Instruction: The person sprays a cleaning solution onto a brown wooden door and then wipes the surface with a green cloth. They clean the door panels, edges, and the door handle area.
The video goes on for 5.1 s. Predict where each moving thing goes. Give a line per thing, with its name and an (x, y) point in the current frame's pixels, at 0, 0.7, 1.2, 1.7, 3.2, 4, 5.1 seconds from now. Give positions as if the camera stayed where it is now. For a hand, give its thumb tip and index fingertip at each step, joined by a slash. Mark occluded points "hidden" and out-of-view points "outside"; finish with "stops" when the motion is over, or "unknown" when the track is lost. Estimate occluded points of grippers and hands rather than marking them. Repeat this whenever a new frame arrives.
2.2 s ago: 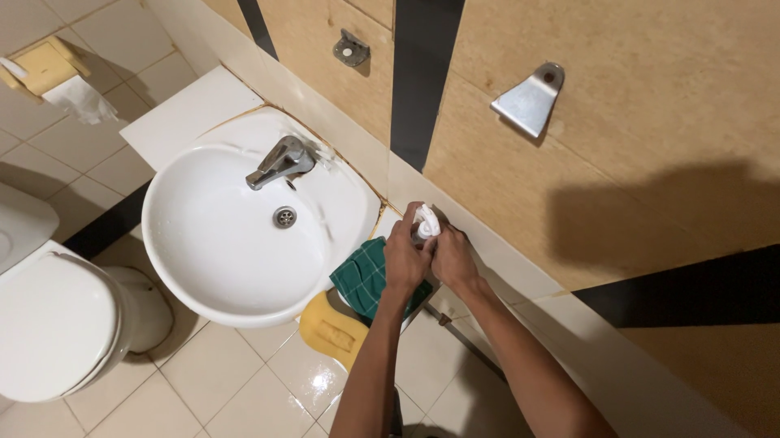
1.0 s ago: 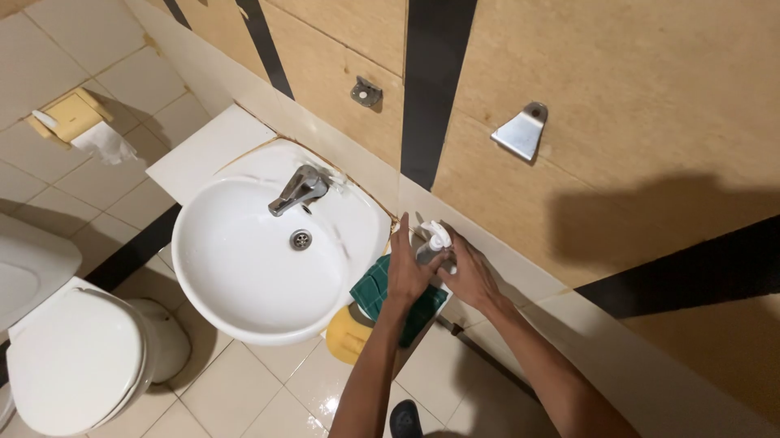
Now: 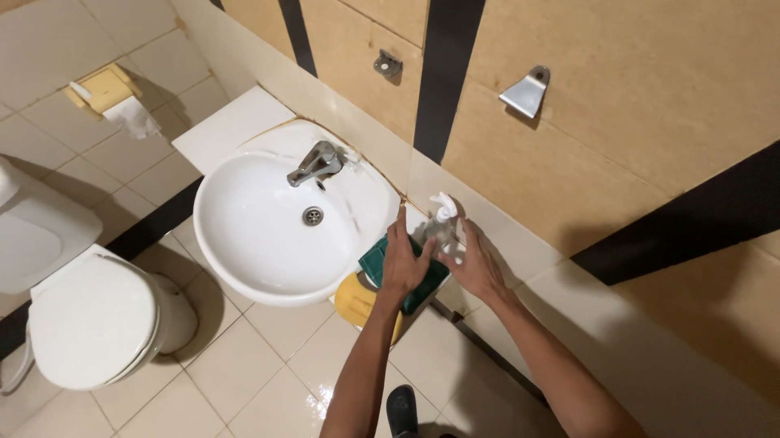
green checked cloth: (400, 268) (400, 268) (388, 280) (392, 282) (544, 292) outside hidden
left hand: (434, 240)/(400, 206) (422, 310)/(394, 270) (377, 316)/(361, 285) (372, 300)/(376, 268) (566, 393)/(595, 299) outside unknown
right hand: (442, 256)/(467, 217) (436, 319)/(458, 278) (396, 326)/(413, 287) (384, 311)/(405, 270) (637, 405)/(649, 351) unknown

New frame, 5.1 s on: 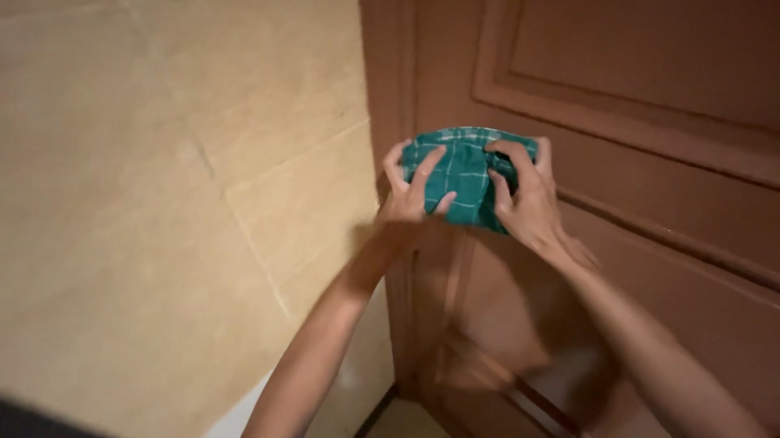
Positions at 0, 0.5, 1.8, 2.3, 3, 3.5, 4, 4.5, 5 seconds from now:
green checked cloth: (468, 176) (537, 118) (592, 96) (654, 104) outside outside (615, 78) (518, 83) (501, 88)
left hand: (451, 194)/(440, 150) (506, 123)/(512, 81) (568, 131)/(555, 71) (634, 137)/(654, 70) outside outside (581, 109)/(609, 44) (498, 114)/(501, 53) (485, 119)/(481, 65)
right hand: (497, 173)/(493, 147) (570, 123)/(581, 86) (574, 121)/(617, 62) (638, 130)/(697, 67) outside outside (587, 113)/(648, 50) (503, 113)/(521, 62) (492, 118)/(504, 66)

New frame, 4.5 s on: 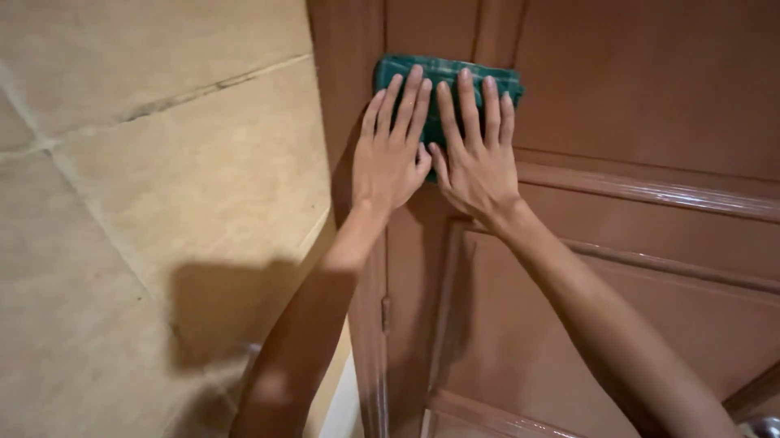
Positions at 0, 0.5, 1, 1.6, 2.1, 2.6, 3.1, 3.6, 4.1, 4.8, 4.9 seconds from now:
green checked cloth: (444, 109) (428, 116) (429, 153) (494, 198) (631, 212) (605, 215) (462, 178) (587, 182) (760, 215) (638, 192) (608, 191)
left hand: (425, 144)/(423, 79) (412, 151)/(404, 92) (421, 193)/(406, 134) (486, 249)/(480, 183) (618, 277)/(630, 192) (565, 264)/(603, 198) (445, 223)/(436, 165) (560, 239)/(574, 164) (708, 283)/(757, 195) (599, 249)/(634, 168) (566, 247)/(601, 167)
right hand: (433, 142)/(446, 87) (422, 148)/(428, 92) (419, 187)/(428, 134) (491, 226)/(499, 179) (613, 238)/(647, 189) (585, 244)/(615, 195) (469, 201)/(461, 155) (588, 206)/(603, 158) (740, 261)/outside (617, 232)/(661, 174) (591, 230)/(630, 175)

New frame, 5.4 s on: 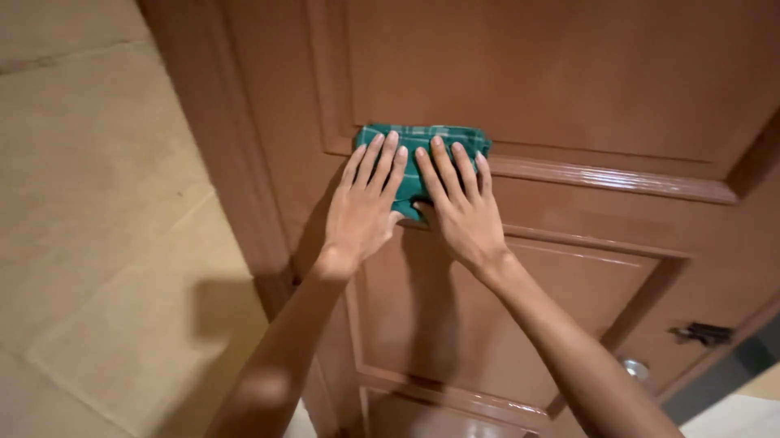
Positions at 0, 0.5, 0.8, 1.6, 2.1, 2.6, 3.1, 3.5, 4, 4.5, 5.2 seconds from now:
green checked cloth: (418, 167) (378, 170) (365, 189) (324, 127) (331, 160) (375, 182) (485, 198) (578, 214) (462, 225) (361, 226) (487, 223)
left hand: (401, 215)/(401, 148) (369, 217)/(360, 157) (335, 224)/(346, 173) (306, 167)/(304, 101) (312, 196)/(313, 143) (375, 217)/(358, 170) (473, 239)/(468, 180) (547, 244)/(563, 195) (440, 254)/(444, 207) (352, 257)/(343, 212) (475, 258)/(469, 207)
right hand: (416, 201)/(422, 152) (389, 202)/(378, 160) (391, 214)/(368, 180) (347, 151)/(323, 107) (351, 186)/(331, 146) (397, 202)/(376, 166) (509, 221)/(491, 183) (604, 245)/(587, 201) (480, 251)/(469, 212) (386, 248)/(361, 211) (508, 246)/(493, 208)

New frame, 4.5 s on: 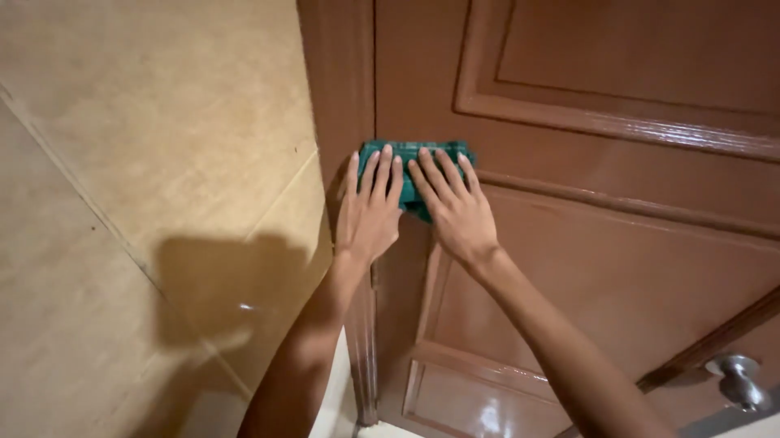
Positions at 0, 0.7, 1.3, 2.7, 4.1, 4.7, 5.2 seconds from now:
green checked cloth: (412, 176) (546, 183) (753, 203) outside (628, 178) outside (779, 277)
left hand: (398, 207)/(395, 160) (525, 219)/(530, 164) (703, 232)/(741, 179) (770, 157)/outside (605, 225)/(610, 162) (771, 260)/outside (743, 308)/(760, 260)
right hand: (435, 201)/(415, 161) (565, 208)/(556, 167) (779, 237)/outside outside (658, 210)/(642, 162) outside outside

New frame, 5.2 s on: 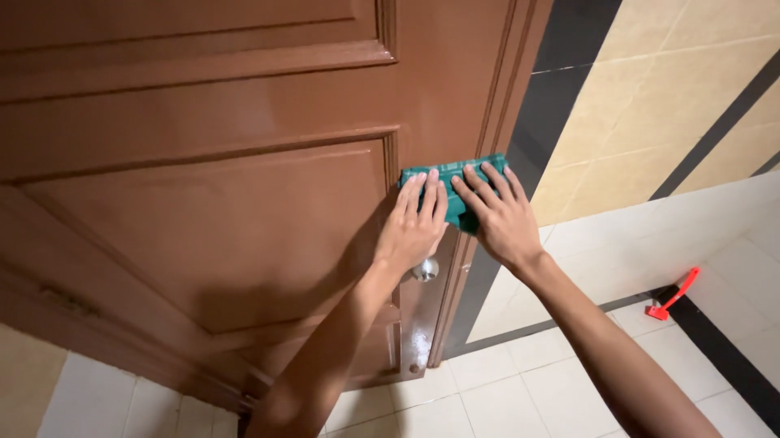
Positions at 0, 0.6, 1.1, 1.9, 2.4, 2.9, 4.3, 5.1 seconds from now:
green checked cloth: (453, 192) (460, 161) (439, 188) (399, 168) (284, 177) (195, 187) (78, 249) (114, 266)
left hand: (444, 223)/(438, 182) (436, 175)/(440, 150) (415, 208)/(419, 184) (372, 181)/(375, 161) (251, 195)/(254, 167) (162, 209)/(161, 176) (66, 282)/(50, 243) (97, 293)/(90, 265)
right hand: (467, 217)/(456, 178) (487, 182)/(466, 146) (461, 210)/(443, 176) (415, 191)/(403, 154) (321, 205)/(284, 160) (233, 218)/(188, 174) (109, 266)/(51, 236) (141, 282)/(97, 257)

